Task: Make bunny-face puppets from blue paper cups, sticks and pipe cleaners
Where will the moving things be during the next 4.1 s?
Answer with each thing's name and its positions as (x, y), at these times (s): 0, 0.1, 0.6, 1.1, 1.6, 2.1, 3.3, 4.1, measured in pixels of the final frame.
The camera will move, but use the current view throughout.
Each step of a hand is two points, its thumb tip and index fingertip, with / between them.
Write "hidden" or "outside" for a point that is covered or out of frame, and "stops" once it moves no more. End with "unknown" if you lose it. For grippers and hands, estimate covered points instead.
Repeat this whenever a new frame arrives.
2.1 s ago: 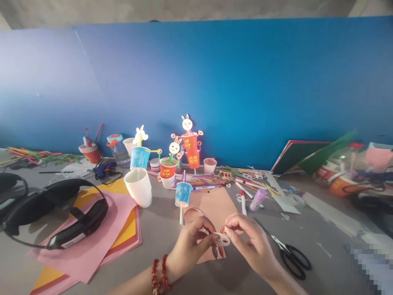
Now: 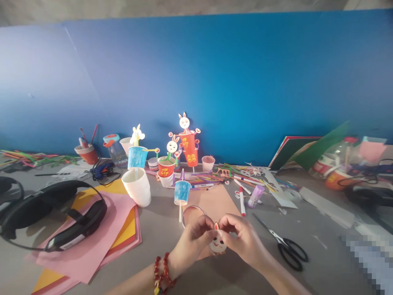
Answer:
white paper bunny face: (218, 243) (217, 245) (212, 237) (203, 226) (204, 227) (204, 227) (203, 226) (208, 230)
red and white paper bunny ear: (216, 226) (215, 228) (211, 220) (206, 213) (207, 213) (207, 213) (206, 213) (210, 216)
red and white paper bunny ear: (220, 246) (220, 246) (220, 246) (220, 246) (220, 246) hidden (220, 230) (222, 219)
left hand: (220, 230)/(215, 233) (220, 231)/(215, 233) (215, 227)/(209, 228) (209, 221)/(204, 219) (209, 224)/(204, 219) (210, 225)/(204, 220) (210, 222)/(203, 221) (215, 226)/(205, 224)
right hand: (219, 232)/(224, 237) (218, 233)/(223, 238) (223, 222)/(225, 231) (226, 252)/(218, 246) (224, 249)/(219, 245) (226, 246)/(221, 246) (223, 229)/(227, 237) (223, 220)/(220, 211)

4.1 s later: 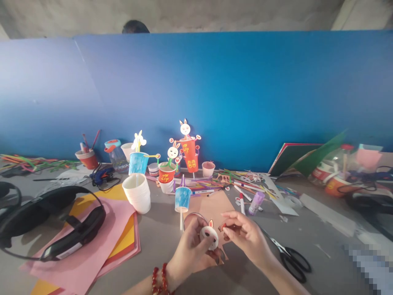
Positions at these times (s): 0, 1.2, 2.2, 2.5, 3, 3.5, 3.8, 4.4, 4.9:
white paper bunny face: (209, 238) (208, 235) (210, 246) (210, 247) (210, 245) (212, 245) (211, 240) stops
red and white paper bunny ear: (211, 224) (211, 222) hidden hidden hidden hidden (208, 229) (210, 228) (212, 236)
red and white paper bunny ear: (223, 227) hidden (220, 241) hidden hidden hidden (218, 232) (219, 231) (219, 237)
left hand: (216, 233)/(207, 231) (213, 233)/(207, 231) (213, 247)/(213, 249) (213, 248)/(213, 248) (213, 244)/(213, 247) (217, 248)/(214, 246) (217, 237)/(210, 236) (220, 238)/(210, 236) (220, 242)/(213, 242)
right hand: (224, 227)/(221, 218) (213, 249)/(219, 249) (230, 248)/(229, 254) (230, 251)/(228, 258) (227, 252)/(227, 258) (224, 246)/(224, 251) (220, 237)/(217, 230) (221, 231)/(219, 227) (222, 237)/(220, 233)

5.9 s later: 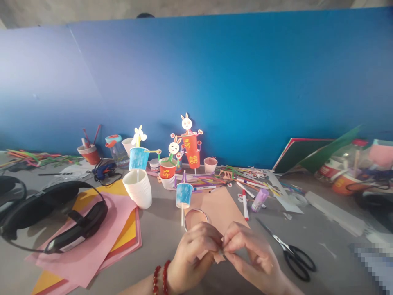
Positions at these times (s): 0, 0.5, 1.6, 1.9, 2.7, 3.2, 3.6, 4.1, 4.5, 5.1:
white paper bunny face: (218, 254) (218, 254) (218, 242) (219, 240) (221, 237) (217, 234) (217, 234) (218, 235) (220, 218) (218, 217)
red and white paper bunny ear: hidden hidden (213, 227) (217, 223) (217, 221) (213, 219) (212, 219) (214, 220) (216, 205) (215, 205)
red and white paper bunny ear: hidden hidden (222, 230) (225, 226) (226, 222) (222, 221) (220, 220) (223, 221) (224, 207) (222, 207)
left hand: (218, 252)/(225, 257) (218, 250)/(224, 257) (221, 238)/(214, 235) (221, 237)/(217, 235) (216, 229)/(211, 237) (213, 225)/(209, 234) (215, 226)/(209, 234) (217, 227)/(209, 235) (193, 209)/(195, 208) (202, 234)/(204, 234)
right hand: (228, 251)/(229, 262) (227, 251)/(228, 262) (218, 231)/(225, 241) (220, 227)/(227, 236) (221, 224)/(226, 232) (220, 224)/(223, 233) (220, 223)/(222, 231) (220, 224)/(225, 234) (226, 217)/(229, 224) (223, 216)/(227, 223)

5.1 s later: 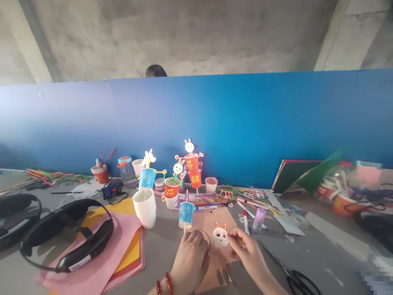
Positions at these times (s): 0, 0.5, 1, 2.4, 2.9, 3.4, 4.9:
white paper bunny face: (220, 237) (221, 234) (222, 231) (220, 232) (220, 233) (217, 241) (199, 238)
red and white paper bunny ear: (224, 226) (225, 224) (227, 227) hidden hidden hidden (203, 229)
thin roll of tape: (200, 242) (200, 242) (200, 242) (200, 242) (200, 242) hidden (202, 249)
blue paper cup with stick and purple pipe cleaner: (186, 215) (186, 213) (187, 215) (180, 237) (187, 232) stops
left hand: (205, 256)/(207, 256) (185, 214)/(177, 207) (189, 217)/(178, 204) (179, 234)/(172, 212) (192, 233)/(198, 218) (208, 241)/(213, 245) (198, 235)/(198, 240)
right hand: (225, 235)/(230, 244) (226, 232)/(230, 241) (230, 232)/(229, 237) (232, 236)/(231, 243) (230, 236)/(229, 243) (222, 243)/(222, 250) (212, 259)/(205, 260)

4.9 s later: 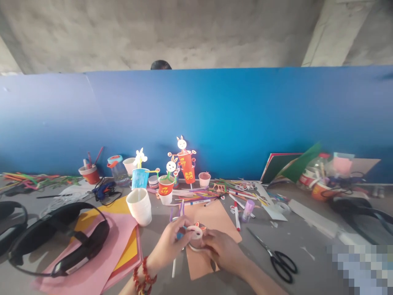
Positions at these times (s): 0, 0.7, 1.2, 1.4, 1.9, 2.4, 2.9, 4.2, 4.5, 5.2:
white paper bunny face: (195, 233) hidden hidden hidden (207, 257) (211, 247) hidden hidden hidden hidden
red and white paper bunny ear: (198, 225) hidden hidden hidden (218, 254) hidden hidden hidden hidden hidden
thin roll of tape: (198, 242) (213, 229) (205, 231) (206, 229) (211, 238) (209, 227) (207, 230) (208, 230) (208, 232) (209, 235)
left hand: (194, 230)/(194, 235) (213, 252)/(217, 255) (211, 250)/(213, 256) (212, 250)/(214, 257) (209, 252)/(202, 256) (210, 249)/(213, 251) (210, 248)/(214, 256) (210, 249)/(211, 254) (210, 250)/(212, 255) (212, 249)/(214, 257)
right hand: (207, 249)/(200, 250) (214, 231)/(217, 236) (213, 234)/(215, 239) (215, 234)/(214, 232) (218, 237)/(212, 234) (220, 226)/(223, 233) (217, 232)/(219, 229) (222, 229)/(221, 229) (219, 233)/(220, 236) (218, 234)/(222, 243)

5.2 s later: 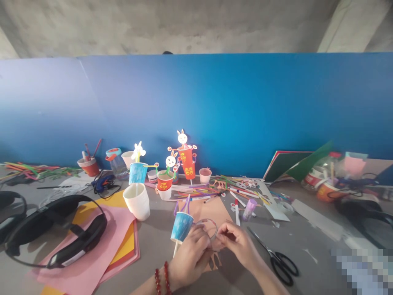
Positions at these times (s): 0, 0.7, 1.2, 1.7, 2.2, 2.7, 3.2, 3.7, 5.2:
white paper bunny face: hidden (215, 269) (202, 238) (167, 204) (185, 205) (202, 212) (204, 213) (205, 215) (204, 218)
red and white paper bunny ear: hidden (222, 262) (202, 224) (167, 195) (182, 200) (200, 205) (201, 207) (202, 208) (200, 210)
red and white paper bunny ear: hidden (227, 269) (209, 231) (172, 196) (187, 201) (205, 206) hidden hidden hidden
thin roll of tape: (206, 233) (218, 249) (218, 253) stops
blue paper cup with stick and purple pipe cleaner: (182, 227) (182, 227) (182, 227) (184, 228) (194, 259) (200, 258) (200, 258) (200, 260) (192, 271)
left hand: (209, 248)/(210, 256) (221, 270)/(215, 269) (202, 236)/(200, 235) (169, 203)/(165, 200) (183, 211)/(191, 211) (203, 215)/(207, 222) (205, 216)/(208, 223) (208, 220)/(207, 221) (207, 222)/(205, 224)
right hand: (215, 233)/(219, 241) (221, 224)/(221, 227) (222, 229)/(221, 229) (191, 203)/(194, 190) (205, 219)/(212, 193) (216, 217)/(211, 212) (212, 218)/(208, 220) (212, 219)/(207, 221) (215, 220)/(216, 214)

